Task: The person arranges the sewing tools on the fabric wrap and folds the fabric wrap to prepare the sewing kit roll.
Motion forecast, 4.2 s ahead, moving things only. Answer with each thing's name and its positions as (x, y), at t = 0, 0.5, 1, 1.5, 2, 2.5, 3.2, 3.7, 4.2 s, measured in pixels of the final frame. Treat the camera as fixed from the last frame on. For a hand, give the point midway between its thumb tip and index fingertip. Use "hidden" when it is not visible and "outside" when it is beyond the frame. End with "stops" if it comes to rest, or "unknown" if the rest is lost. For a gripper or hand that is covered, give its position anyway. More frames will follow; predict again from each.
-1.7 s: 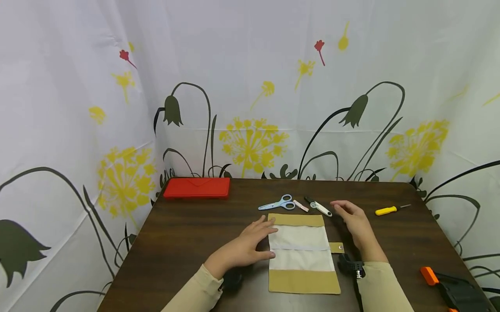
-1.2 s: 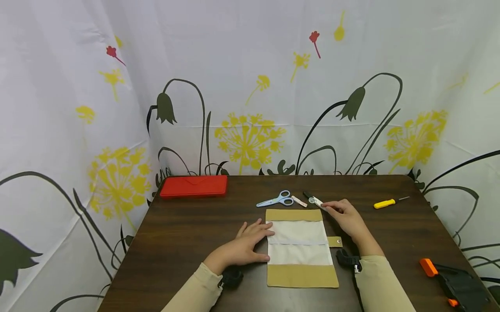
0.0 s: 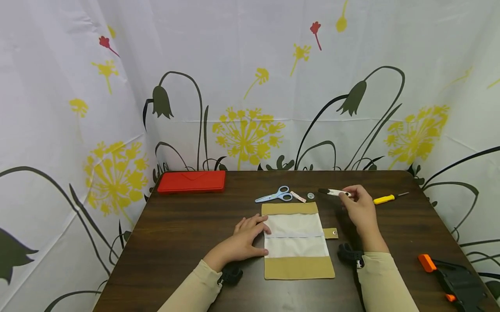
white thread snips with black tip: (335, 192) (305, 200) (276, 216) (276, 217) (276, 219) (274, 222) (270, 235) stops
right hand: (330, 191) (302, 189) (272, 203) (271, 204) (269, 207) (265, 210) (260, 218) (262, 214) (297, 190)

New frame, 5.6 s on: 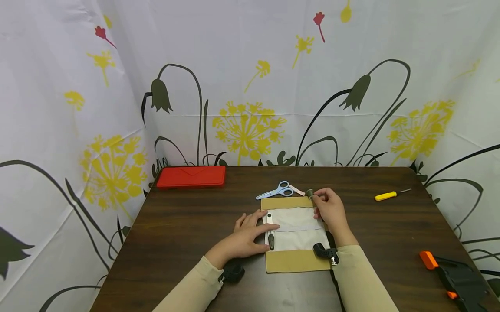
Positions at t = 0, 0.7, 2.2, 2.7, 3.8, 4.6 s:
dark green thread spool: (310, 193) (310, 194) (280, 219) (280, 227) (277, 231) (275, 232)
right hand: (303, 195) (300, 195) (270, 217) (272, 227) (266, 229) (265, 231)

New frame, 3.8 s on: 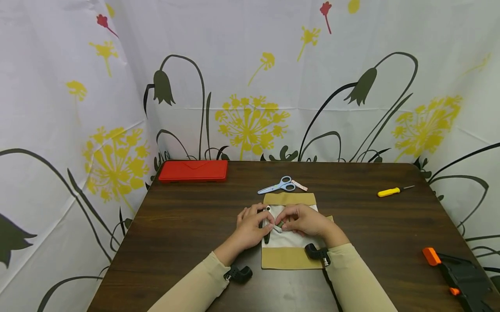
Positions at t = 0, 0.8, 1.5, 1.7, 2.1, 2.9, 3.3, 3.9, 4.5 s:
small pink and white seam ripper: (299, 185) (299, 185) (299, 185) (299, 185) (299, 185) (300, 185) (312, 190) (317, 193) (319, 189)
right hand: (268, 224) (267, 226) (268, 220) (271, 210) (291, 186) (298, 185) (309, 188) (311, 197) (312, 192)

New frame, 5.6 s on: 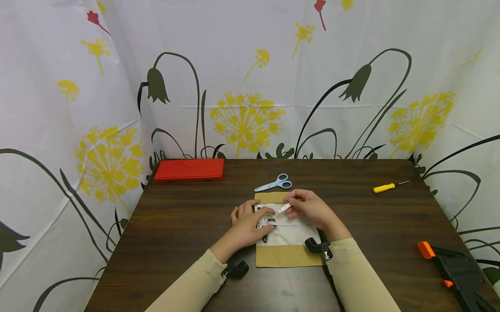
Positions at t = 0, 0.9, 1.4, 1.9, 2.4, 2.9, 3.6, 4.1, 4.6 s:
small pink and white seam ripper: (284, 208) (286, 216) (285, 218) (284, 220) (286, 222) (284, 223) stops
left hand: (264, 220) (268, 223) (268, 224) (269, 225) (270, 228) (269, 228) (268, 225) stops
right hand: (276, 200) (275, 206) (275, 209) stops

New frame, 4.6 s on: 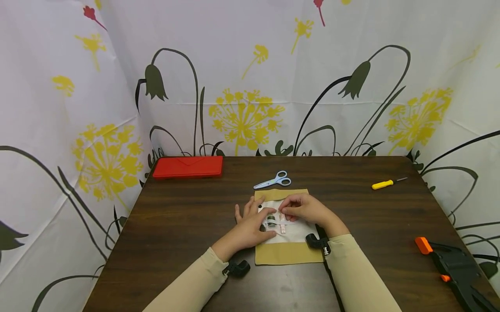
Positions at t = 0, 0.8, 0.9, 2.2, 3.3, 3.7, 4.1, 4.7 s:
tan and white fabric wrap: (286, 225) (286, 225) (286, 225) (286, 225) (281, 219) stops
white thread snips with black tip: (262, 221) (262, 221) (262, 221) (262, 221) (256, 215) stops
dark green thread spool: (271, 221) (271, 221) (271, 221) (271, 221) (266, 216) stops
small pink and white seam ripper: (283, 224) (282, 224) (282, 224) (282, 224) (277, 218) (275, 216) stops
light blue scissors: (274, 180) (274, 180) (274, 181) (289, 168) (323, 174) (303, 184) (296, 192) (294, 195)
right hand: (271, 209) (278, 170) (275, 170) (284, 171) (317, 179) (300, 183) (289, 186) (290, 181)

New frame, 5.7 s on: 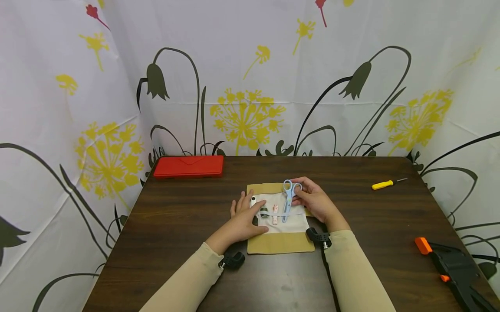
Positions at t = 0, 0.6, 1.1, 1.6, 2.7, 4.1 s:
tan and white fabric wrap: (278, 216) (278, 216) (278, 216) (277, 216) (272, 193) (271, 193)
white thread snips with black tip: (254, 212) (254, 212) (254, 212) (254, 212) (270, 210) hidden
dark green thread spool: (264, 212) (264, 212) (264, 212) (264, 212) (270, 202) hidden
small pink and white seam ripper: (275, 214) (275, 214) (275, 214) (275, 214) (273, 194) hidden
light blue scissors: (289, 198) (285, 208) (283, 209) (284, 207) (268, 186) (263, 191)
left hand: (258, 213) (258, 213) (258, 212) (243, 195) (242, 218) (236, 199)
right hand: (282, 185) (276, 194) (271, 196) (251, 239) (286, 216) (292, 197)

